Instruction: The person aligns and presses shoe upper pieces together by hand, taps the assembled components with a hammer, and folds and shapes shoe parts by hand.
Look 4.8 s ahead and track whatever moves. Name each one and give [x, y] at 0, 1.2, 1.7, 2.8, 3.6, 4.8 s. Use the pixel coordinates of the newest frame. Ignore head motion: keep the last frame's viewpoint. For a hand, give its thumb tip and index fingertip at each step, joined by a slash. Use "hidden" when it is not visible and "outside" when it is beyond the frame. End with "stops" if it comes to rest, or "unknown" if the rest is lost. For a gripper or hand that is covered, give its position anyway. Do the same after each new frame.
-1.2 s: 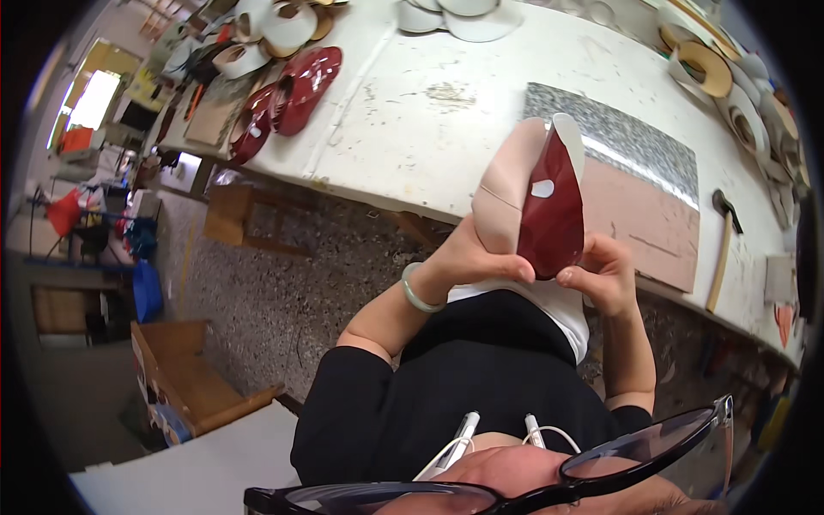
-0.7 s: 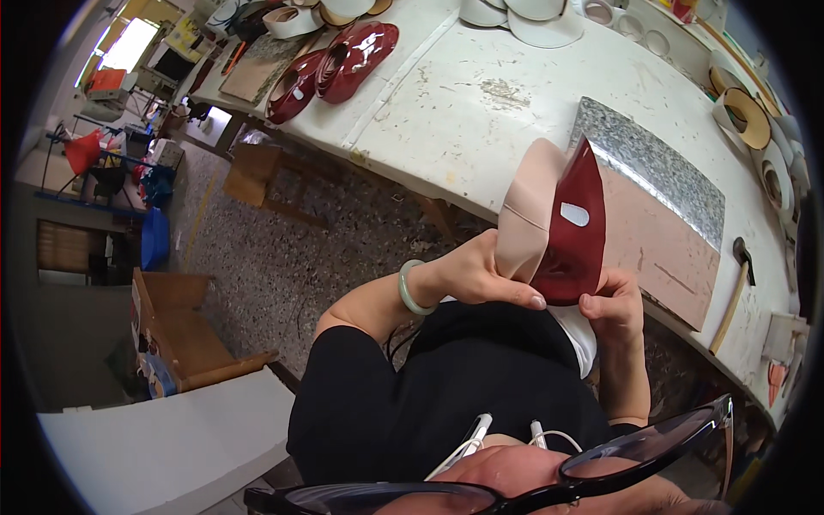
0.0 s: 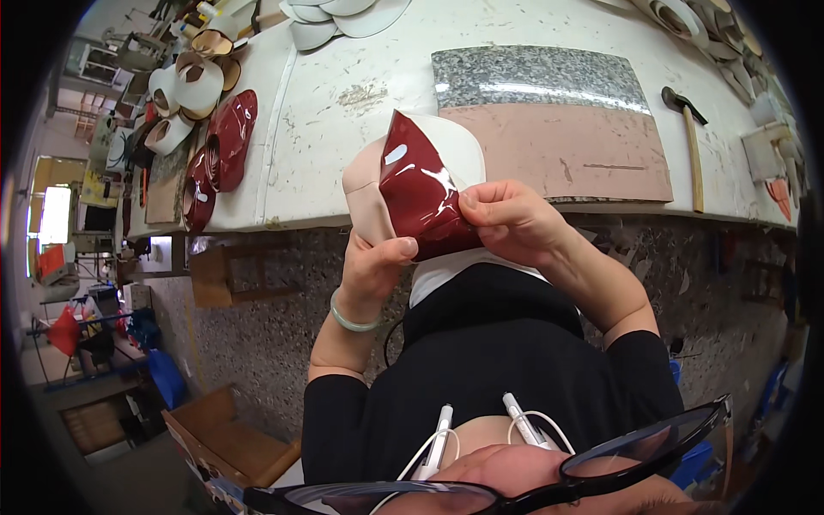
red and beige shoe upper: [412, 184] [389, 166] [423, 165] [422, 262] [658, 272] [642, 408]
left hand: [414, 246]/[416, 180] [439, 215]/[458, 196] [447, 218]/[444, 181] [439, 287]/[414, 239] [596, 203]/[608, 179] [682, 395]/[673, 402]
right hand: [484, 199]/[471, 216] [501, 194]/[490, 194] [487, 206]/[488, 190] [472, 273]/[468, 255] [613, 244]/[637, 215] [647, 436]/[649, 428]

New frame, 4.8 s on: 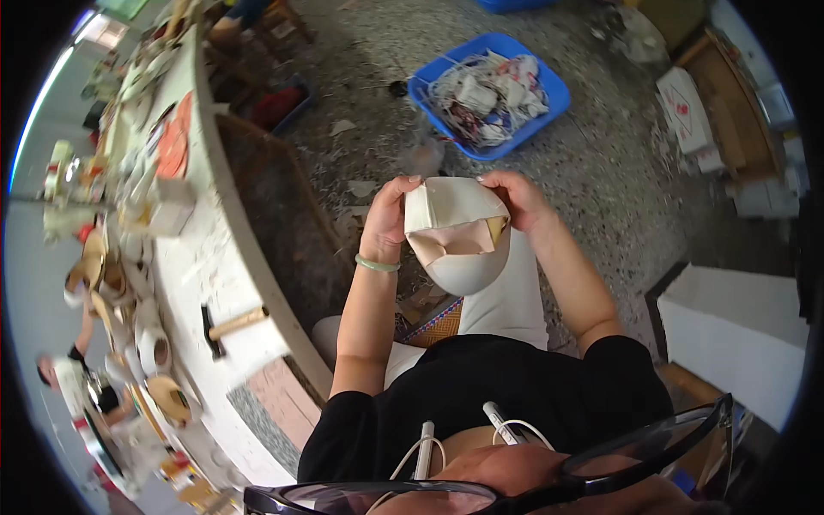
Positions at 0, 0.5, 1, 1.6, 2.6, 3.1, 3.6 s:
red and beige shoe upper: [457, 232] [618, 86] [779, 271] hidden hidden hidden hidden
left hand: [413, 180]/[428, 184] [609, 108]/[606, 106] [780, 266]/[774, 267] unknown
right hand: [484, 179]/[475, 186] [659, 117]/[660, 101] [785, 288]/[791, 279] unknown

